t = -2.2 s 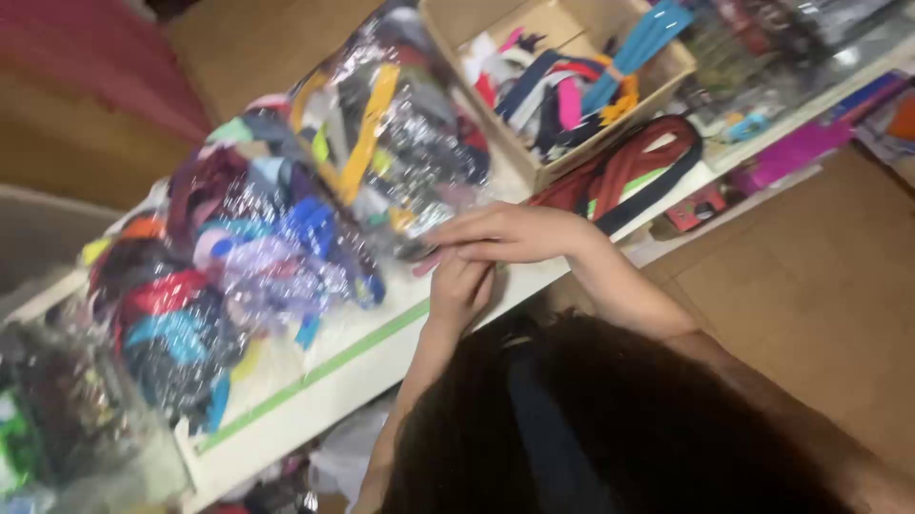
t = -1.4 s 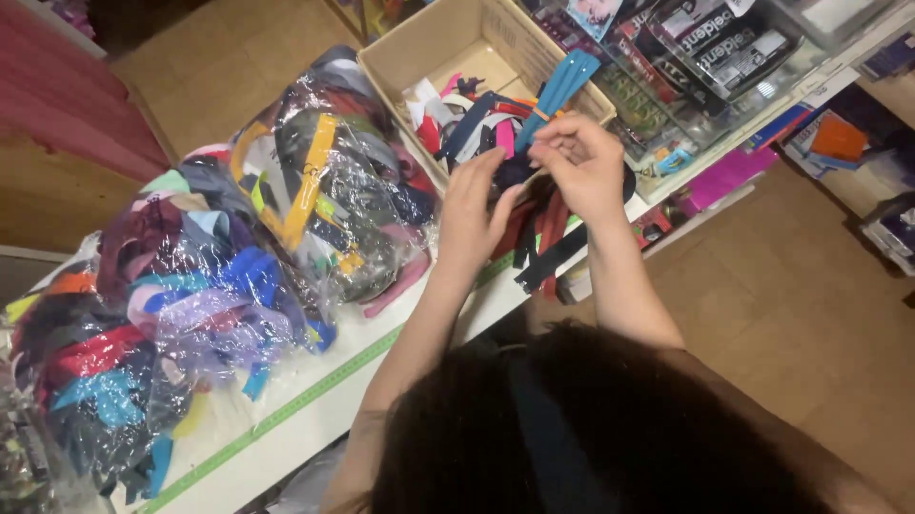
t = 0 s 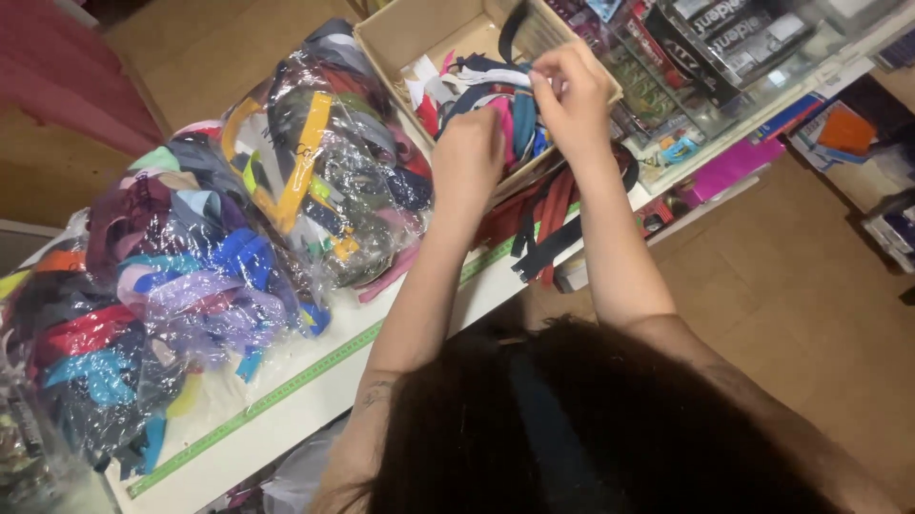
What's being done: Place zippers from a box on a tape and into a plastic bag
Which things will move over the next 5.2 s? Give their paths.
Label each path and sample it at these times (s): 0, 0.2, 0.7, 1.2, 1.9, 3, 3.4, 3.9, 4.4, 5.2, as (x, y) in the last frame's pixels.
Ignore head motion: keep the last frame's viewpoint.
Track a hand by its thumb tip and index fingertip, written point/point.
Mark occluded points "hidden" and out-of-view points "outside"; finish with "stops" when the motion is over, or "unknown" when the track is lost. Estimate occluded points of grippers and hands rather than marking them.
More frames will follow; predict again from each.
pink zipper: hidden hidden (339, 265) (242, 413) (201, 468) (166, 489) (158, 495) (180, 469) (305, 403) (296, 210)
pink zipper: hidden hidden (415, 246) (354, 376) (484, 264) stops
left hand: (491, 130)/(485, 135) (473, 155)/(477, 146) (332, 285)/(325, 272) (196, 439)/(201, 433) (153, 509)/(162, 500) (182, 512)/(134, 508) (179, 510)/(127, 511) (191, 508)/(150, 503) (272, 462)/(268, 463) (367, 402)/(370, 395)
right hand: (536, 71)/(537, 75) (497, 142)/(477, 114) (402, 238)/(391, 216) (319, 402)/(320, 375) (345, 357)/(341, 347) outside (194, 507)/(183, 499) (210, 500)/(211, 463) (304, 433)/(303, 429) (303, 266)/(302, 242)

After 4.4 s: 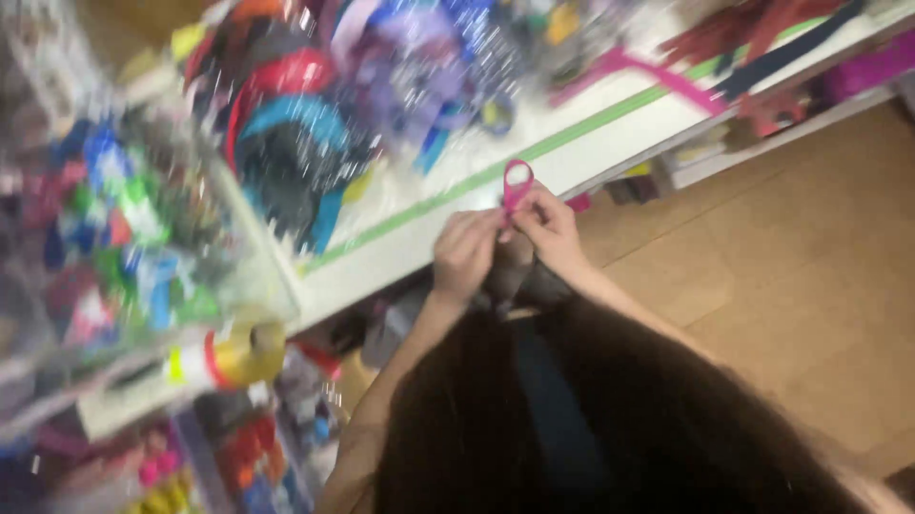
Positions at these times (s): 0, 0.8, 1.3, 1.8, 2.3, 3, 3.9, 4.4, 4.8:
pink zipper: (516, 183) outside outside stops
pink zipper: (672, 81) (672, 81) (672, 81) (654, 93) (510, 184) (348, 265) (414, 252) (587, 102) outside
left hand: (498, 222)/(505, 215) (587, 182)/(590, 177) (616, 133)/(620, 124) (638, 88)/(645, 84) (479, 202)/(477, 204) (329, 294)/(320, 287) (390, 282)/(403, 276) (589, 172)/(602, 147) (586, 170)/(591, 153)
right hand: (509, 214)/(508, 212) (548, 27)/(551, 0) (614, 30)/(590, 3) (683, 87)/(685, 72) (555, 166)/(554, 167) (400, 283)/(381, 265) (441, 254)/(440, 252) (601, 120)/(603, 115) (596, 16)/(569, 13)

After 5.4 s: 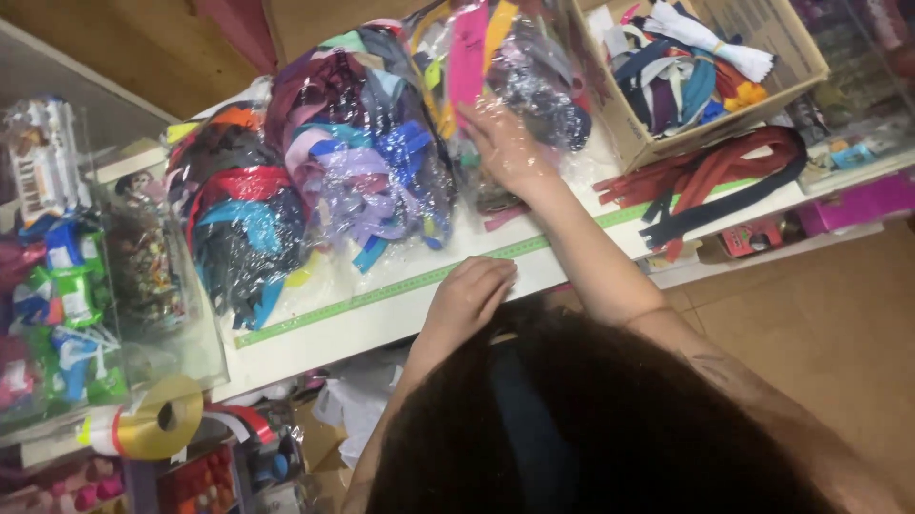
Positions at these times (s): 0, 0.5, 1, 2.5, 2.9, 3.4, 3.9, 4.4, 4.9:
black zipper: hidden hidden (629, 71) (313, 323) (289, 329) (285, 323) (328, 335) (495, 259) (501, 129)
left hand: (512, 283)/(519, 271) (571, 236)/(577, 226) (681, 193)/(693, 186) (246, 364)/(242, 363) (269, 378)/(244, 368) (268, 374)/(240, 363) (279, 391)/(285, 392) (449, 334)/(453, 327) (487, 290)/(492, 285)
right hand: (468, 127)/(455, 105) (513, 166)/(507, 129) (647, 106)/(653, 73) (328, 349)/(324, 338) (302, 388)/(288, 367) (306, 380)/(292, 356) (327, 374)/(333, 373) (494, 290)/(501, 282) (505, 171)/(515, 159)

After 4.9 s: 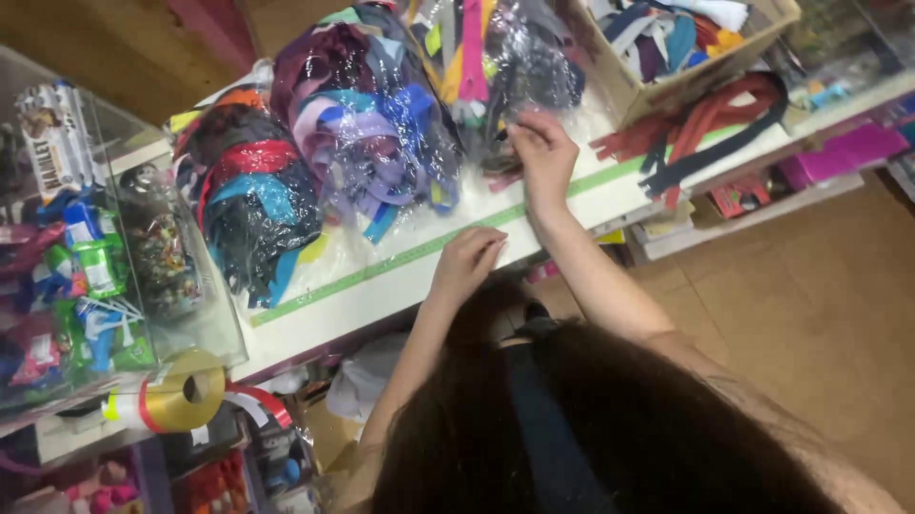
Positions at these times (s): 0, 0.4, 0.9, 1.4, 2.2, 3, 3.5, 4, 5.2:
black zipper: (500, 97) (479, 76) (478, 42) (478, 42) (478, 42) (478, 42) (478, 42) hidden hidden
light gray zipper: hidden hidden hidden hidden hidden (648, 34) (701, 45) (546, 181) (286, 321)
left hand: (503, 244)/(508, 239) (494, 242)/(497, 236) (504, 245)/(506, 241) (532, 235)/(533, 233) (568, 212)/(574, 207) (686, 85)/(685, 59) (661, 68)/(666, 40) (507, 212)/(513, 213) (317, 336)/(271, 327)
right hand: (513, 126)/(521, 114) (485, 136)/(487, 136) (473, 114)/(467, 84) (486, 109)/(478, 84) (585, 150)/(578, 147) (651, 33)/(646, 25) (744, 27)/outside (582, 153)/(593, 123) (335, 329)/(322, 317)

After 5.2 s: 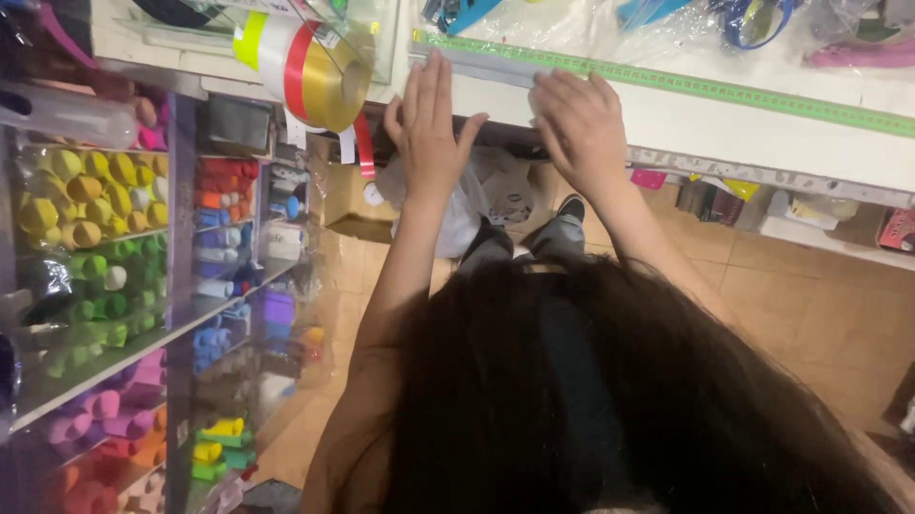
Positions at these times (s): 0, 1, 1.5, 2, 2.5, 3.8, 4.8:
light gray zipper: (483, 69) (531, 93) (786, 135) outside outside outside hidden
left hand: (488, 110)/(446, 62) (483, 124)/(489, 111) (753, 130)/(762, 126) (808, 127)/(822, 111) (783, 116)/(791, 104) outside outside
right hand: (535, 118)/(531, 93) (552, 112)/(561, 113) (733, 151)/(744, 154) outside outside outside outside

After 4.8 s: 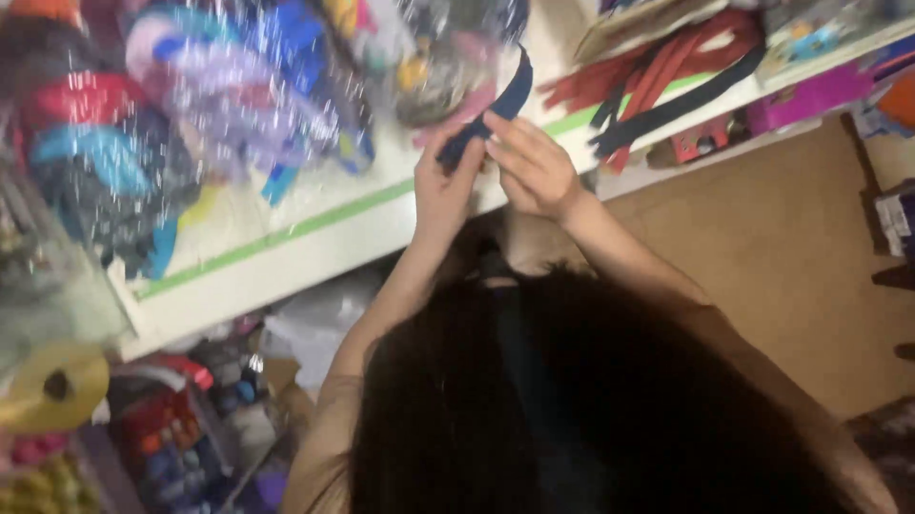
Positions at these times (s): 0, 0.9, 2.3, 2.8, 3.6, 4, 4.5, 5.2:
navy zipper: (493, 114) (237, 289) (205, 286) (200, 273) (196, 277) (274, 297) (456, 116) (427, 24)
left hand: (477, 146)/(469, 130) (167, 343)/(174, 342) (179, 338)/(123, 336) (179, 334)/(138, 325) (190, 327)/(144, 314) (253, 330)/(242, 335) (384, 256)/(384, 247) (416, 223)/(418, 219)
right hand: (506, 162)/(490, 144) (282, 310)/(237, 303) (308, 288)/(310, 250) (316, 245)/(293, 245) (239, 317)/(215, 298) (273, 331)/(277, 326) (433, 172)/(449, 147) (429, 70)/(433, 66)

